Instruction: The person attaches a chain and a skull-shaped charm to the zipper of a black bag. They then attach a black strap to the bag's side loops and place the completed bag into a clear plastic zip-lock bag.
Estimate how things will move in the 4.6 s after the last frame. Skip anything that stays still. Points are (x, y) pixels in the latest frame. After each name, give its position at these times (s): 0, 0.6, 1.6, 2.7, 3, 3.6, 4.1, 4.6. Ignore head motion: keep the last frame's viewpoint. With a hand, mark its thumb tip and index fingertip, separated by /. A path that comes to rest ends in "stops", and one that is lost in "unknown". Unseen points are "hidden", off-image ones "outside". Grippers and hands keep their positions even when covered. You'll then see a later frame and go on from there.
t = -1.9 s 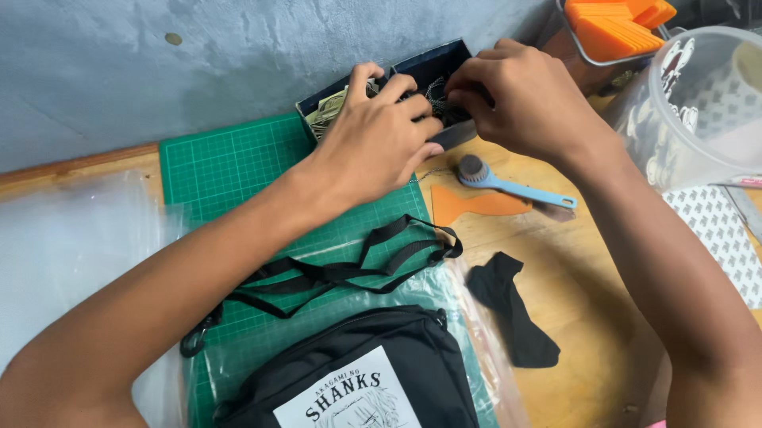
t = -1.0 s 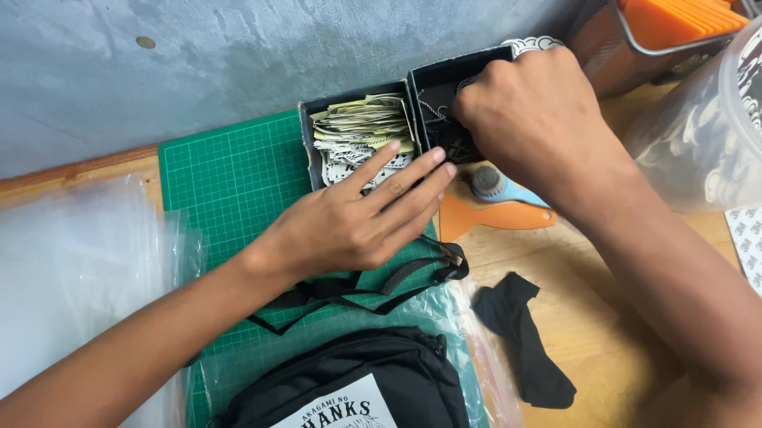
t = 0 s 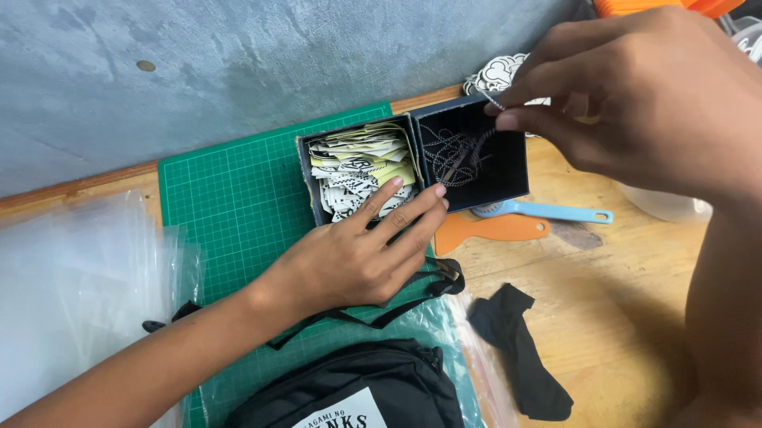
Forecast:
dark two-compartment box: (413, 163) (411, 157) (390, 145) (386, 152) stops
silver ball chain: (492, 101) hidden hidden (575, 285) (453, 324) (440, 256) (447, 266) (451, 266)
skull-shaped charm: hidden hidden hidden (426, 288) (388, 325) (434, 262) (438, 261) (444, 265)
left hand: (429, 253)/(436, 226) (422, 239)/(414, 231) (399, 203)/(405, 202) (373, 366)/(349, 255) (378, 320)/(400, 295) (427, 273)/(449, 249) (425, 282)/(447, 250) (431, 286)/(452, 246)
right hand: (500, 111)/(506, 110) outside/(584, 18) (506, 87)/(570, 92) (494, 265)/(565, 319) (404, 352)/(475, 330) (445, 262)/(446, 264) (448, 268)/(457, 276) (465, 265)/(461, 269)

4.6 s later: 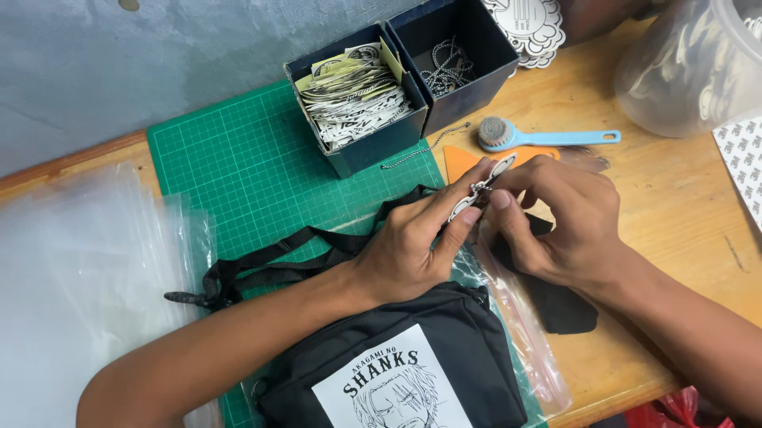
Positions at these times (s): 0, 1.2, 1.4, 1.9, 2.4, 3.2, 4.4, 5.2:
silver ball chain: (486, 190) (490, 203) (495, 205) (497, 206) (491, 206) (497, 208) (479, 219) (483, 207)
skull-shaped charm: (481, 188) (485, 196) (489, 201) (492, 200) (492, 199) (499, 202) (500, 206) (486, 211)
left hand: (472, 208)/(491, 163) (480, 227)/(490, 173) (493, 244)/(496, 173) (489, 241)/(495, 175) (473, 235)/(499, 177) (495, 241)/(496, 196) (478, 232)/(466, 214) (467, 217)/(469, 218)
right hand: (501, 186)/(495, 192) (501, 200)/(505, 205) (505, 200)/(510, 207) (513, 205)/(513, 212) (501, 198)/(509, 205) (512, 200)/(515, 208) (508, 208)/(489, 203) (485, 212)/(495, 209)

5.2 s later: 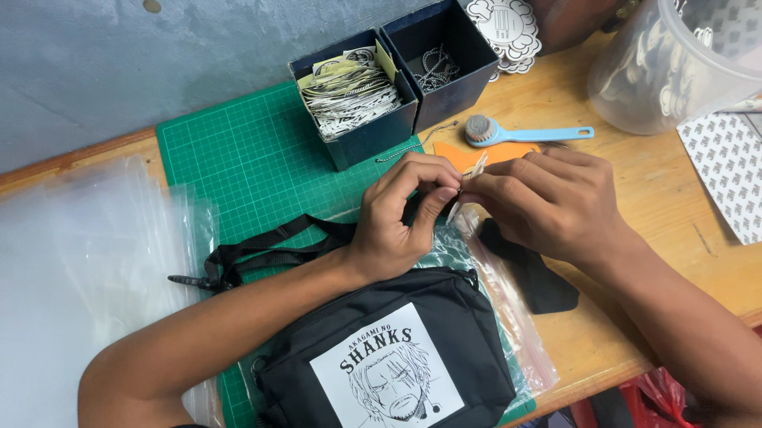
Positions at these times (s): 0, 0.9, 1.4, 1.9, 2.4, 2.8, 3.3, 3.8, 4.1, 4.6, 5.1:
silver ball chain: (464, 181) (470, 208) (486, 170) (485, 157) (480, 163) (480, 154) (486, 149) (486, 150) (491, 155) (461, 197) (449, 195)
skull-shaped charm: (467, 184) (447, 220) (422, 191) (422, 183) (422, 185) (424, 185) (426, 186) (425, 186) (431, 199) (449, 229) (445, 224)
left hand: (449, 186)/(452, 190) (472, 216)/(489, 167) (439, 175)/(457, 140) (431, 173)/(459, 150) (440, 174)/(453, 168) (444, 176)/(450, 168) (446, 177)/(454, 170) (447, 175)/(452, 165) (457, 213)/(456, 175) (469, 209)/(470, 183) (458, 195)/(462, 188)
right hand: (467, 187)/(476, 185) (468, 201)/(460, 205) (535, 161)/(533, 157) (538, 147)/(532, 145) (532, 133)/(532, 144) (527, 131)/(536, 123) (536, 128)/(549, 123) (536, 129)/(547, 126) (532, 136)/(544, 132) (472, 199)/(478, 197) (474, 192)/(480, 162)

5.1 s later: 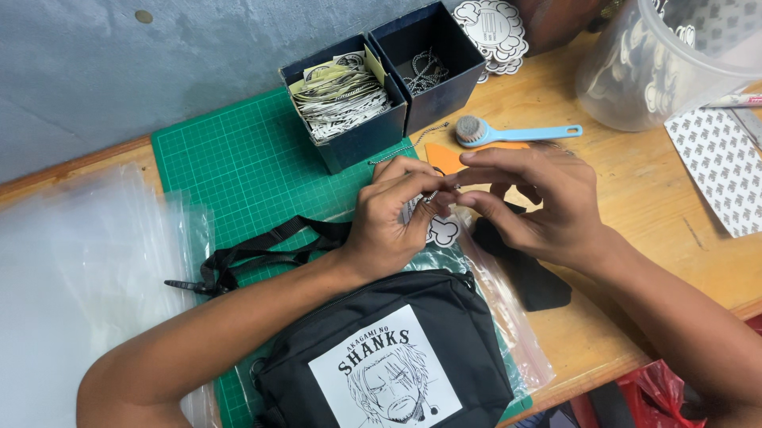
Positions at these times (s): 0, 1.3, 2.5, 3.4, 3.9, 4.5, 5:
silver ball chain: (438, 194) (442, 202) hidden hidden hidden (458, 309) (447, 314)
skull-shaped charm: (436, 222) (446, 234) hidden (586, 279) (595, 306) (538, 323) (496, 335)
black bag with Shanks print: (385, 359) (385, 359) (385, 359) (363, 384) (360, 383) stops
left hand: (448, 193)/(452, 187) (455, 201)/(453, 199) (482, 229)/(471, 231) (438, 309)/(434, 305) (446, 328)/(411, 325) (444, 312)/(445, 300) (440, 312)/(428, 316)
right hand: (462, 190)/(467, 160) (450, 204)/(442, 193) (496, 316)/(463, 300) (489, 317)/(502, 322) (497, 320)/(476, 324) (471, 309)/(476, 309) (452, 312)/(461, 312)

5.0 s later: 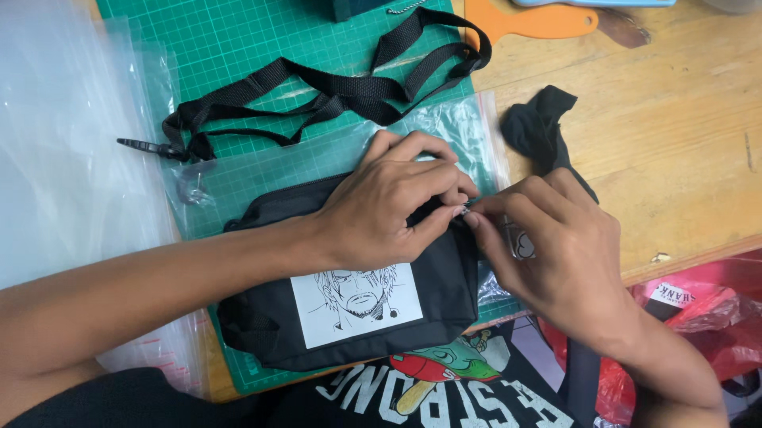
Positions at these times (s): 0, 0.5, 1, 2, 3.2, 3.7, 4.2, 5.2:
silver ball chain: (464, 212) (472, 207) (469, 210) (483, 215) (475, 158) (462, 165) (461, 149) (460, 107)
skull-shaped charm: (519, 239) (518, 237) (521, 235) (513, 240) (497, 210) (514, 218) (492, 190) (443, 127)
left hand: (459, 208)/(446, 211) (461, 211)/(466, 205) (457, 206)/(467, 207) (430, 186)/(447, 205) (468, 199)/(490, 182) (471, 207)/(476, 185) (473, 196)/(466, 182) (440, 150)/(443, 141)
right hand: (472, 210)/(482, 211) (476, 205)/(485, 210) (469, 206)/(474, 212) (460, 208)/(470, 197) (488, 144)/(474, 140) (480, 162)/(475, 155) (483, 151)/(453, 146) (466, 126)/(457, 120)

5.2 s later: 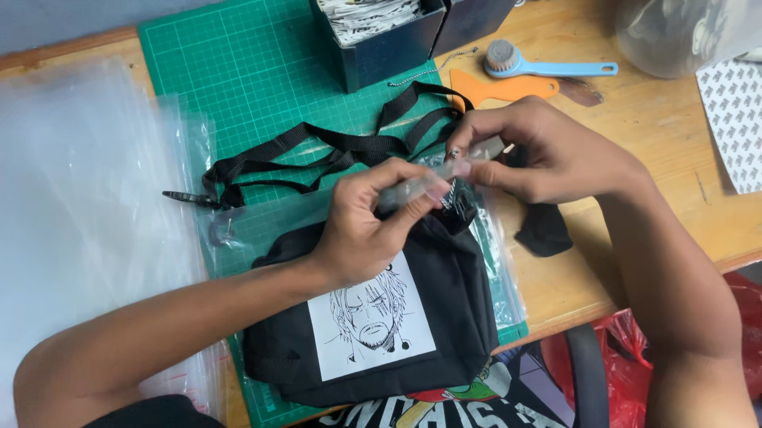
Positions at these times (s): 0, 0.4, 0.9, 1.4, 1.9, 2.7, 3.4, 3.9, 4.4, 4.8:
silver ball chain: (454, 160) (441, 189) (438, 180) (434, 172) (437, 185) (435, 178) (439, 175) (444, 179) (447, 178) (449, 188)
skull-shaped charm: (441, 176) (397, 128) (447, 133) (421, 138) (433, 141) (445, 137) (444, 139) (453, 150) (462, 160) (462, 168)
black bag with Shanks print: (369, 309) (366, 302) (367, 291) stops
left hand: (439, 194)/(441, 187) (426, 166)/(435, 162) (430, 186)/(434, 182) (421, 165)/(428, 165) (430, 184)/(439, 174) (438, 184)/(417, 145) (441, 189)/(418, 156) (443, 185)/(420, 158) (445, 178)/(456, 164) (443, 181)/(453, 166)
right hand: (459, 174)/(451, 170) (444, 191)/(435, 183) (454, 182)/(439, 188) (434, 165)/(447, 158) (450, 168)/(443, 168) (469, 143)/(443, 160) (450, 165)/(437, 160) (450, 173)/(461, 163) (455, 176)/(473, 168) (450, 180)/(461, 169)

